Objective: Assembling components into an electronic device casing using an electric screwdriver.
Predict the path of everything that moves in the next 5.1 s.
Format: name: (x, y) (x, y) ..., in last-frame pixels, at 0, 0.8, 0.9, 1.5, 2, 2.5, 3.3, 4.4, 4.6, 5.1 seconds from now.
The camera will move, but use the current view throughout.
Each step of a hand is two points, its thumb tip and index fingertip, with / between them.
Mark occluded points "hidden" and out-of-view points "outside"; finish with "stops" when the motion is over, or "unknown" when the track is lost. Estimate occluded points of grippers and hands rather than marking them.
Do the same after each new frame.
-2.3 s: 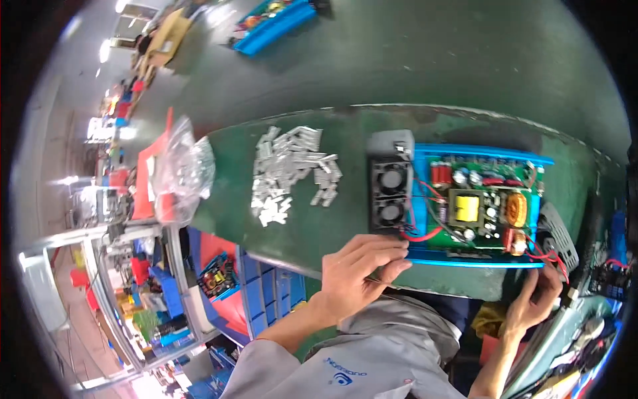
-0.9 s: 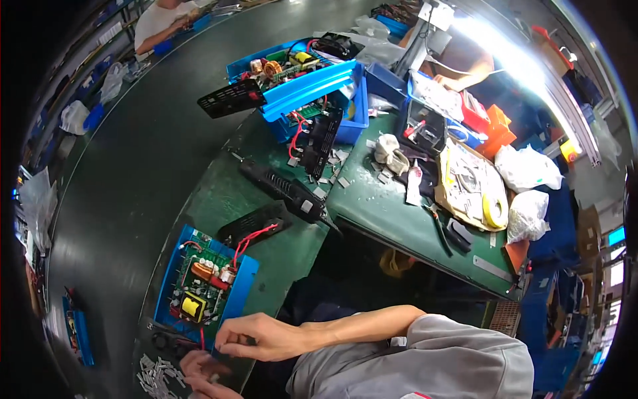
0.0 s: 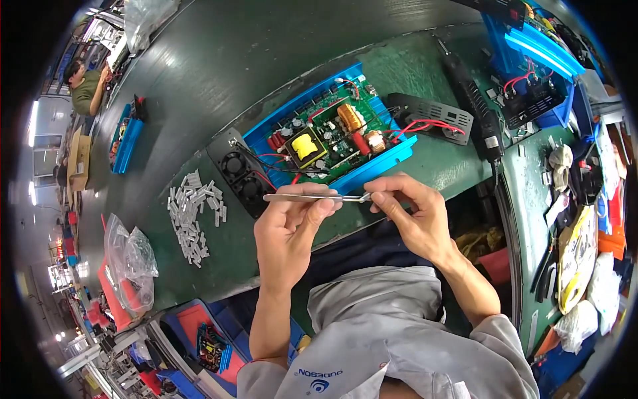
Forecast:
black electric screwdriver: (477, 105) (482, 165) (478, 192) (380, 247) (379, 241) (394, 253) (393, 251) stops
metal tweezers: (314, 198) (291, 190) (290, 187) (291, 189) (292, 185) (313, 200) (313, 211) (305, 240) (305, 232) (345, 222)
small metal clamp bar: (366, 197) (329, 175) (331, 172) (333, 173) (334, 169) (345, 181) (348, 182) (354, 180) stops
left hand: (323, 201)/(319, 190) (309, 185)/(303, 181) (306, 183)/(302, 175) (308, 180)/(304, 175) (309, 176)/(304, 170) (327, 194)/(319, 184) (326, 197)/(322, 188) (312, 221)/(301, 211) (311, 223)/(301, 211) (327, 210)/(330, 187)
right hand: (375, 196)/(367, 188) (479, 200)/(494, 176) (466, 239)/(467, 215) (401, 271)/(391, 254) (401, 263)/(387, 250) (425, 253)/(386, 275) (420, 276)/(386, 282) (402, 283)/(387, 280) (403, 283)/(388, 281) (425, 260)/(387, 280)

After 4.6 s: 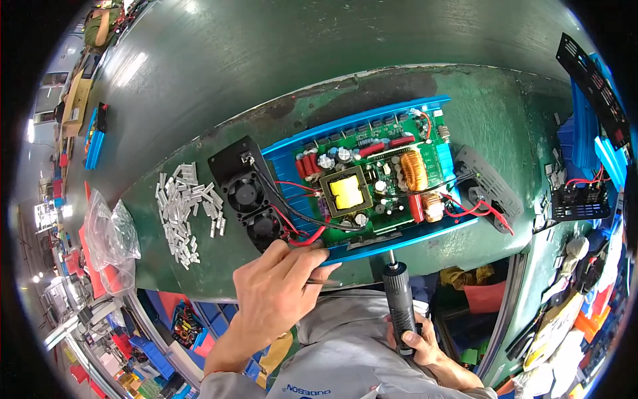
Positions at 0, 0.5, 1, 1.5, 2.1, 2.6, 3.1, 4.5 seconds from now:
black electric screwdriver: (401, 305) (400, 305) (431, 304) (533, 190) hidden hidden (542, 207) (409, 301)
metal tweezers: (319, 282) (367, 284) (341, 275) hidden hidden hidden (328, 266) (291, 241)
small metal clamp bar: hidden hidden hidden hidden hidden hidden (387, 273) (338, 226)
left hand: (326, 269)/(319, 260) (349, 262)/(359, 240) (330, 245)/(332, 232) (181, 242)/(176, 236) (268, 266)/(255, 255) (360, 290)/(359, 279) (334, 277)/(335, 257) (312, 233)/(306, 227)
right hand: (402, 336)/(383, 318) (428, 318)/(382, 317) (454, 316)/(419, 301) (531, 222)/(543, 206) (408, 267)/(409, 237) (421, 244)/(420, 225) (397, 268)/(393, 259) (387, 334)/(402, 303)

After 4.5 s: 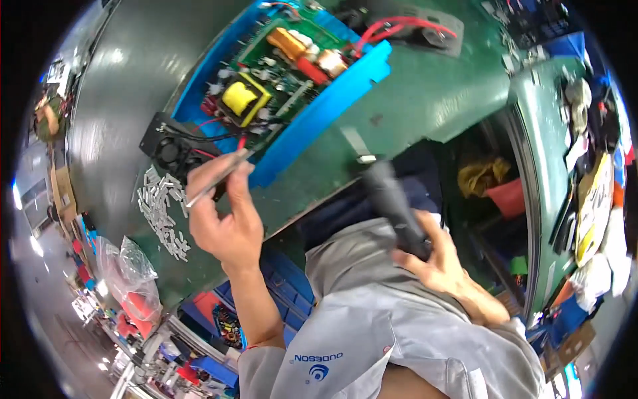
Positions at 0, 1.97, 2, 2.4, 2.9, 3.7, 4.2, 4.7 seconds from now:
blue device casing with circuit board: (276, 85) (270, 89) (271, 89) (273, 88) (293, 82) (313, 94) (297, 93) (285, 74)
black electric screwdriver: (396, 207) (348, 225) (349, 225) (348, 221) (386, 233) (452, 3) stops
metal tweezers: (219, 178) (294, 185) (295, 185) (301, 192) hidden hidden hidden (202, 217)
left hand: (237, 163)/(228, 159) (285, 184)/(274, 149) (285, 184)/(275, 150) (285, 184)/(279, 149) (242, 45)/(233, 52) (250, 127)/(284, 146) (284, 158)/(335, 166) (212, 210)/(213, 201)
right hand: (394, 257)/(400, 217) (398, 237)/(373, 235) (399, 236)/(372, 235) (405, 221)/(369, 231) (437, 235)/(405, 234) (504, 102)/(497, 84) (434, 83)/(443, 21) (476, 79)/(485, 56)

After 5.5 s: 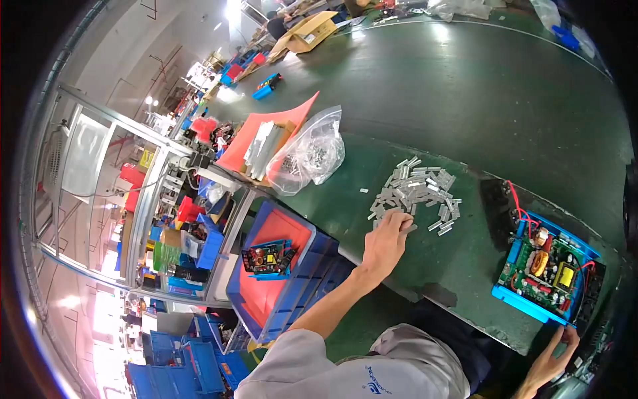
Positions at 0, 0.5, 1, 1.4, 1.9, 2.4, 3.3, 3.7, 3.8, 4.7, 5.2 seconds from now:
black electric screwdriver: (598, 332) (598, 332) (598, 332) (598, 332) (598, 332) (573, 365) (510, 363) (518, 371) stops
metal tweezers: hidden hidden (503, 298) (525, 299) (527, 297) (537, 286) (538, 275) (539, 289) (541, 296) (548, 306) (543, 328)
small metal clamp bar: hidden hidden (522, 337) (534, 330) (537, 323) (543, 297) (542, 285) (541, 298) (543, 303) (555, 308) hidden
left hand: (408, 228)/(408, 220) (514, 327)/(524, 310) (507, 283)/(514, 296) (521, 310)/(524, 293) (521, 305)/(520, 296) (533, 285)/(538, 279) (539, 277)/(542, 265) (534, 289)/(539, 285) (534, 297)/(538, 293) (539, 312)/(548, 304) (537, 319)/(551, 310)
right hand: (560, 332)/(567, 329) (524, 328)/(530, 318) (528, 336)/(533, 330) (531, 336)/(535, 328) (552, 350)/(562, 344) (540, 380)/(564, 377) (464, 383)/(485, 365) (503, 381)/(475, 376) (501, 385)/(474, 378) outside/(472, 382) (499, 398)/(469, 381)

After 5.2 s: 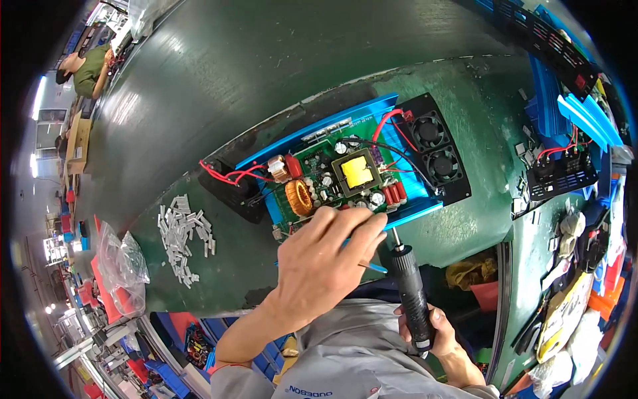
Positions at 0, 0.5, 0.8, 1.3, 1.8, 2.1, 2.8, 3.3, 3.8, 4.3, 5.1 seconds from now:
black electric screwdriver: (412, 297) (411, 297) (409, 296) (431, 286) (438, 282) (403, 301) (380, 297) (377, 295) (376, 296) (382, 309) (401, 299)
metal tweezers: (371, 265) (390, 259) (385, 264) (350, 270) (231, 249) stops
small metal clamp bar: hidden hidden hidden hidden hidden hidden (324, 213) (327, 213) (330, 207) (344, 223) hidden
left hand: (373, 239)/(379, 220) (378, 235)/(389, 212) (373, 238)/(387, 214) (342, 241)/(341, 226) (200, 235)/(193, 231) (176, 234)/(178, 234) (314, 219)/(312, 209) (311, 215)/(315, 209) (315, 211)/(321, 204) (325, 235)/(328, 228) (298, 233)/(294, 226)
right hand: (433, 315)/(394, 313) (442, 302)/(391, 310) (434, 304)/(399, 300) (457, 294)/(429, 282) (459, 294)/(432, 279) (423, 312)/(398, 301) (395, 313)/(381, 295) (392, 314)/(384, 294) (395, 305)/(373, 302) (412, 304)/(360, 318) (428, 304)/(399, 298)

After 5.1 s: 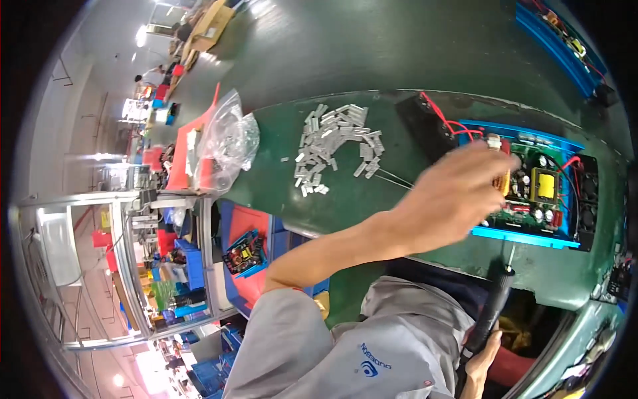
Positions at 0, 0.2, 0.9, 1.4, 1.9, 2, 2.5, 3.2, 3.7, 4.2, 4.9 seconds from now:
black electric screwdriver: (488, 314) (494, 319) (483, 311) (470, 292) (468, 291) (470, 288) (459, 297) (463, 309) (461, 314) (491, 316) (478, 312)
left hand: (484, 207)/(488, 200) (350, 158)/(347, 148) (324, 163)/(318, 157) (478, 192)/(483, 178) (481, 202)/(475, 193) (479, 199)/(472, 191) (476, 216)/(480, 210) (459, 233)/(484, 220) (462, 240)/(484, 222) (331, 175)/(328, 161) (265, 151)/(266, 148)
right hand: (501, 332)/(477, 314) (504, 336)/(484, 316) (489, 333)/(475, 312) (476, 321)/(474, 301) (474, 320)/(470, 298) (474, 318)/(472, 297) (481, 315)/(447, 305) (488, 324)/(440, 310) (480, 322)/(430, 318) (500, 335)/(483, 311) (486, 334)/(471, 315)

